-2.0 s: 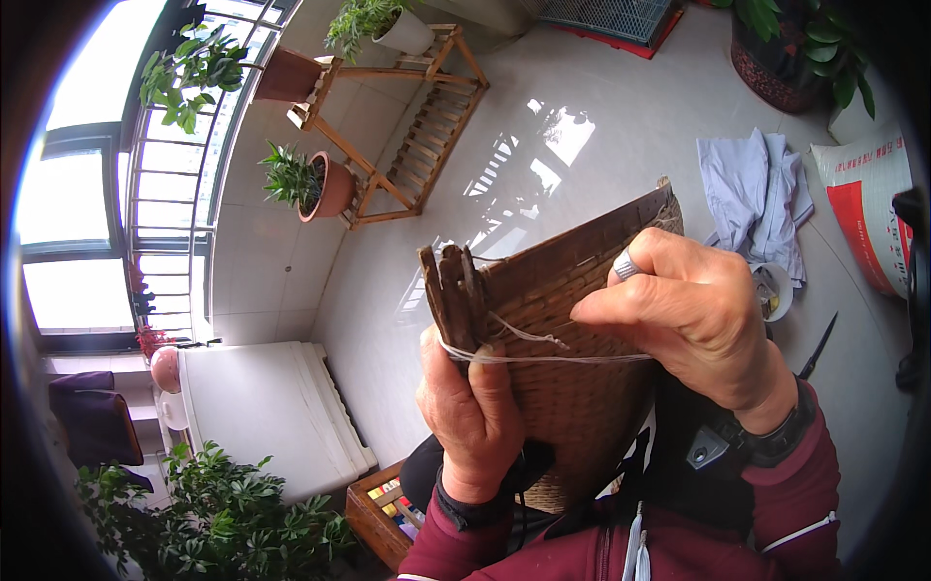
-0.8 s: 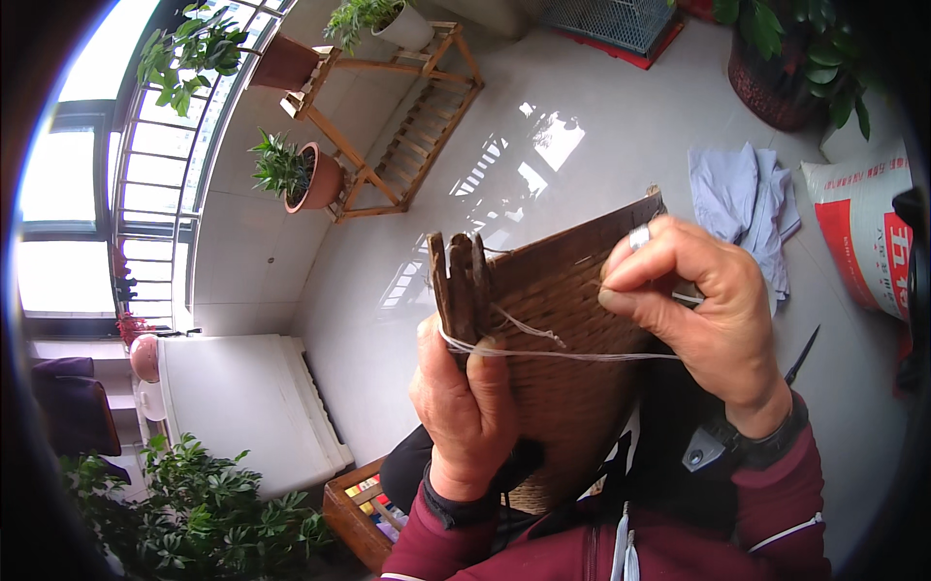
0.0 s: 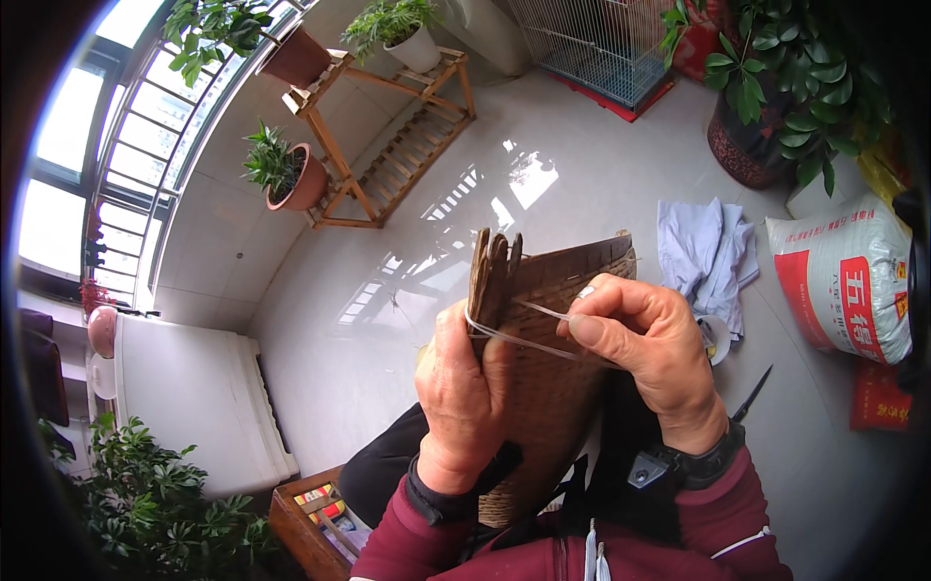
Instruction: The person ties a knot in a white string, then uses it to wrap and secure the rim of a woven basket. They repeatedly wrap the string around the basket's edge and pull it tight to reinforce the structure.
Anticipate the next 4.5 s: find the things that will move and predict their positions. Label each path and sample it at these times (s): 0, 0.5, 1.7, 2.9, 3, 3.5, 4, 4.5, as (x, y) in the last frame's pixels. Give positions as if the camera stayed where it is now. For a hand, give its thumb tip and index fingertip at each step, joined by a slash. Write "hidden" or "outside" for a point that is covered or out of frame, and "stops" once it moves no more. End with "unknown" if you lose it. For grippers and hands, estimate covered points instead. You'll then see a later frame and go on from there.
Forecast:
woven bamboo basket: (545, 370) (549, 371) (547, 352) (546, 347) stops
left hand: (504, 330)/(485, 297) (510, 331)/(474, 296) (498, 332)/(470, 298) (489, 334)/(467, 306) stops
right hand: (571, 326)/(567, 334) (572, 344)/(566, 342) (575, 332)/(566, 332) (620, 347)/(618, 322) (623, 346)/(614, 319) (620, 347)/(606, 315) (617, 344)/(606, 313) (604, 349)/(592, 318)

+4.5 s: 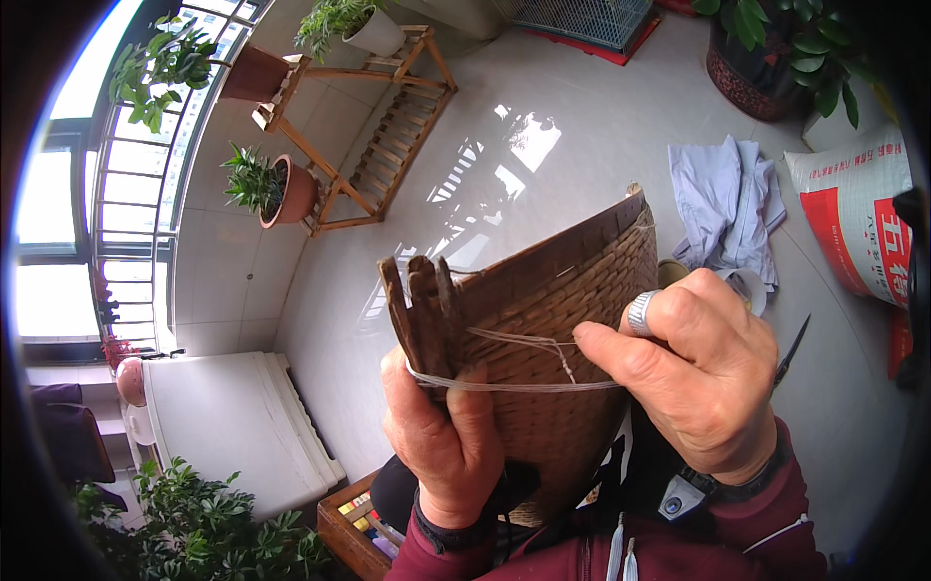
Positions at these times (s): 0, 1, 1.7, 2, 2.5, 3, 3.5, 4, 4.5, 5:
woven bamboo basket: (538, 366) (546, 387) (557, 409) (565, 409) (529, 399) (540, 419) (552, 419) (550, 420) (563, 426) (572, 426)
white string: (531, 386) (536, 370) (501, 416) (518, 439) (686, 164) (604, 435) (590, 376) (715, 425) (758, 346) (791, 333)
left hand: (467, 361)/(434, 331) (478, 351)/(448, 316) (506, 322)/(474, 306) (513, 318)/(476, 305) (464, 303)/(426, 287) (478, 313)/(441, 302) (471, 310)/(443, 295) (479, 312)/(446, 294) (525, 318)/(485, 310) (532, 318)/(497, 304)
right hand: (617, 362)/(594, 333) (591, 416)/(562, 329) (578, 359)/(606, 330) (881, 289)/(830, 312) unknown

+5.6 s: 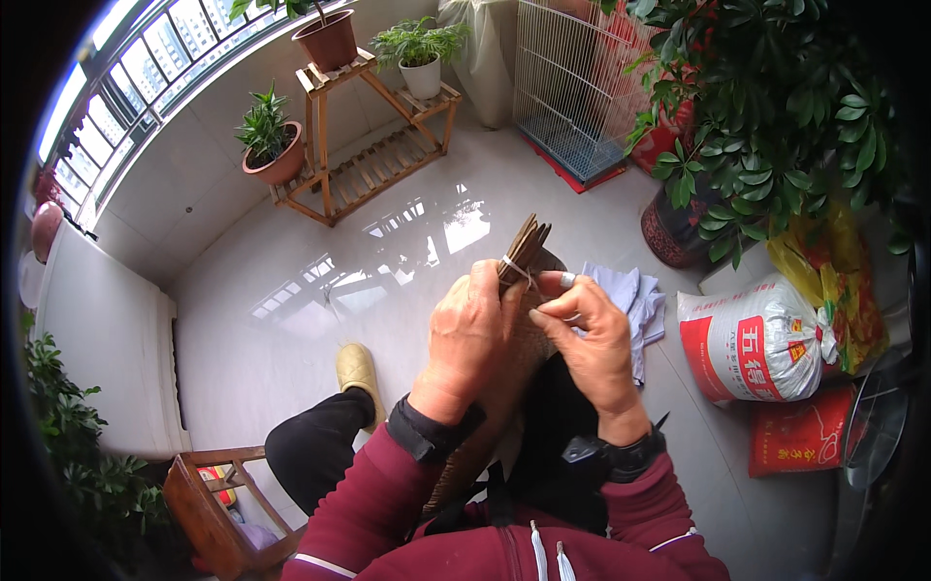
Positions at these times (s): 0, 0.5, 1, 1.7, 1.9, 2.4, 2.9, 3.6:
woven bamboo basket: (516, 363) (517, 357) (517, 355) (500, 395) (502, 392) (508, 389) (515, 385) (493, 420)
white string: (529, 279) (544, 276) (516, 268) (508, 284) (512, 275) (527, 271) (525, 273) hidden
left hand: (516, 285)/(501, 274) (523, 286)/(507, 277) (529, 289)/(511, 282) (551, 308)/(532, 297) (547, 305)/(534, 287) (545, 311)/(553, 268) (540, 309)/(548, 271) (580, 314)/(564, 284)
right hand: (542, 318)/(551, 317) (590, 283)/(588, 281) (589, 222)/(586, 229) (493, 209)/(503, 217) (467, 180)/(475, 193) (491, 184)/(497, 193) (540, 173)/(537, 181) (543, 240)/(545, 249)

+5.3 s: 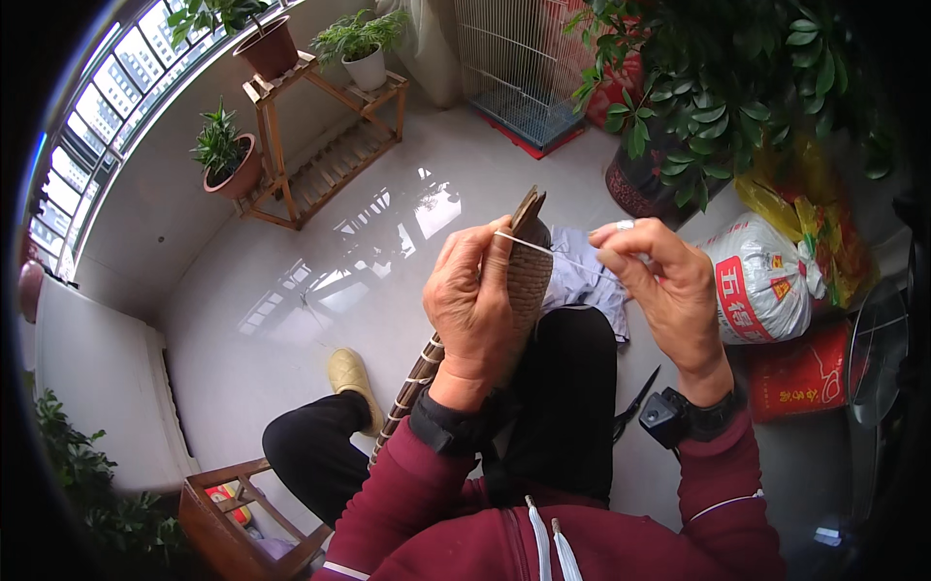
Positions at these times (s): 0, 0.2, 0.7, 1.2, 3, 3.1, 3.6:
white string: (545, 251) (565, 334) (519, 285) (510, 280) (539, 319) (538, 319) (552, 309)
left hand: (505, 236)/(504, 223) (495, 238)/(496, 225) (468, 242)/(478, 230) (468, 245)/(476, 231) (492, 242)/(494, 228) stops
right hand: (602, 262)/(607, 258) (647, 291)/(646, 290) (541, 265)/(554, 258) (534, 258)/(545, 252) (518, 243)/(519, 231) (520, 243)/(518, 236) (622, 205)/(622, 212)

